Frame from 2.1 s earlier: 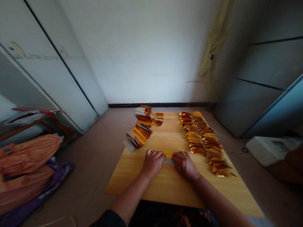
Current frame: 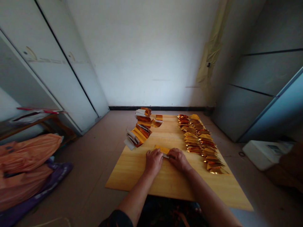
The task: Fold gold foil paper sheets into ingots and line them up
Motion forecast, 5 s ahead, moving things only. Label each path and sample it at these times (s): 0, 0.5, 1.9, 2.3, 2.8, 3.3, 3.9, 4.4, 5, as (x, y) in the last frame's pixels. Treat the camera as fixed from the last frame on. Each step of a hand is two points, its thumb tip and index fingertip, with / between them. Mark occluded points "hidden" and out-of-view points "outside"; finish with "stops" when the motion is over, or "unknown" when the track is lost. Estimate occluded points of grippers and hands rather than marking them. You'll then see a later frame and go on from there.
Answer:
right hand: (170, 158)/(167, 157) (167, 153)/(166, 154) (168, 153)/(166, 154) (167, 155)/(167, 157) (165, 155)/(164, 156) (164, 159)/(162, 159) (163, 159)/(161, 157) (162, 155)/(162, 156) (164, 152)/(165, 153)

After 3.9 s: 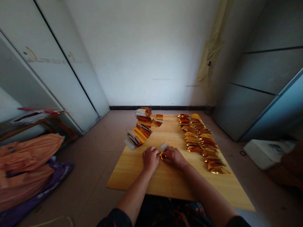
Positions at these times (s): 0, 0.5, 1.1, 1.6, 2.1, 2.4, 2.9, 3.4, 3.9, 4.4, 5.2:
right hand: (163, 159)/(162, 157) (163, 155)/(163, 156) (165, 152)/(165, 153) (164, 153)/(165, 153) (165, 152)/(166, 153) (166, 152)/(165, 153) (166, 153)/(165, 152) (167, 157)/(167, 159) (169, 156)/(169, 159) (168, 154)/(169, 157) (171, 155)/(170, 156)

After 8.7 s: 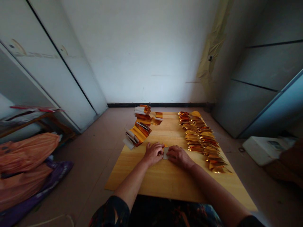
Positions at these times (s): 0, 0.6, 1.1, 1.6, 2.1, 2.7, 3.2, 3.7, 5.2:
gold foil paper sheet: (166, 153) (165, 152) (164, 151) (164, 151) (165, 151) (166, 151) (167, 149) (167, 146) (167, 144)
left hand: (162, 156)/(163, 155) (163, 155)/(163, 155) (163, 157)/(163, 155) (163, 156)/(164, 155) (163, 156)/(165, 154) (164, 156)/(165, 154) (163, 155)/(168, 152) (166, 151)/(170, 150) (162, 145)/(165, 144)
right hand: (168, 158)/(166, 156) (169, 155)/(164, 157) (167, 153)/(165, 154) (166, 153)/(166, 153) (169, 152)/(167, 152) (171, 153)/(168, 153) (170, 155)/(171, 158) (169, 153)/(170, 151) (174, 146)/(172, 148)

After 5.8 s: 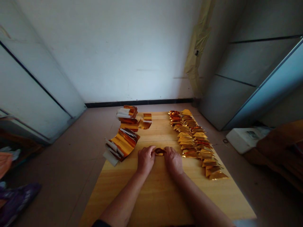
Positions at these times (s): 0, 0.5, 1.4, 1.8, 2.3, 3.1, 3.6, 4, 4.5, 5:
left hand: (153, 153)/(155, 147) (153, 152)/(155, 149) (152, 154)/(155, 150) (152, 152)/(154, 151) (151, 153)/(153, 152) (154, 155)/(155, 158) (154, 158)/(156, 159) stops
right hand: (167, 152)/(165, 152) (166, 151)/(165, 152) (166, 150)/(165, 151) (165, 149)/(165, 152) (165, 150)/(165, 152) (164, 151)/(163, 154) (160, 153)/(164, 153) (163, 153)/(164, 152) (167, 152)/(164, 151) (168, 150)/(164, 150)

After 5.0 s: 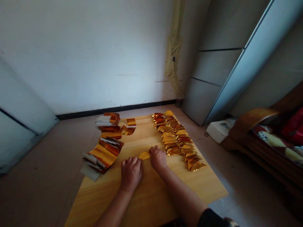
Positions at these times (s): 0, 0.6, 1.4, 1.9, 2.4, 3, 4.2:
gold foil paper sheet: (145, 156) (146, 156) (146, 157) (145, 158) (145, 158) (146, 158) (167, 161)
left hand: (140, 163)/(142, 163) (143, 159)/(143, 156) (142, 159)/(144, 158) (140, 157)/(141, 158) (140, 157)/(141, 158) (138, 158)/(141, 158) (155, 163)/(156, 166)
right hand: (153, 152)/(150, 153) (149, 159)/(148, 155) (150, 156)/(149, 158) (150, 156)/(150, 158) (150, 156)/(150, 158) (151, 156)/(150, 157) (164, 195)/(165, 200)

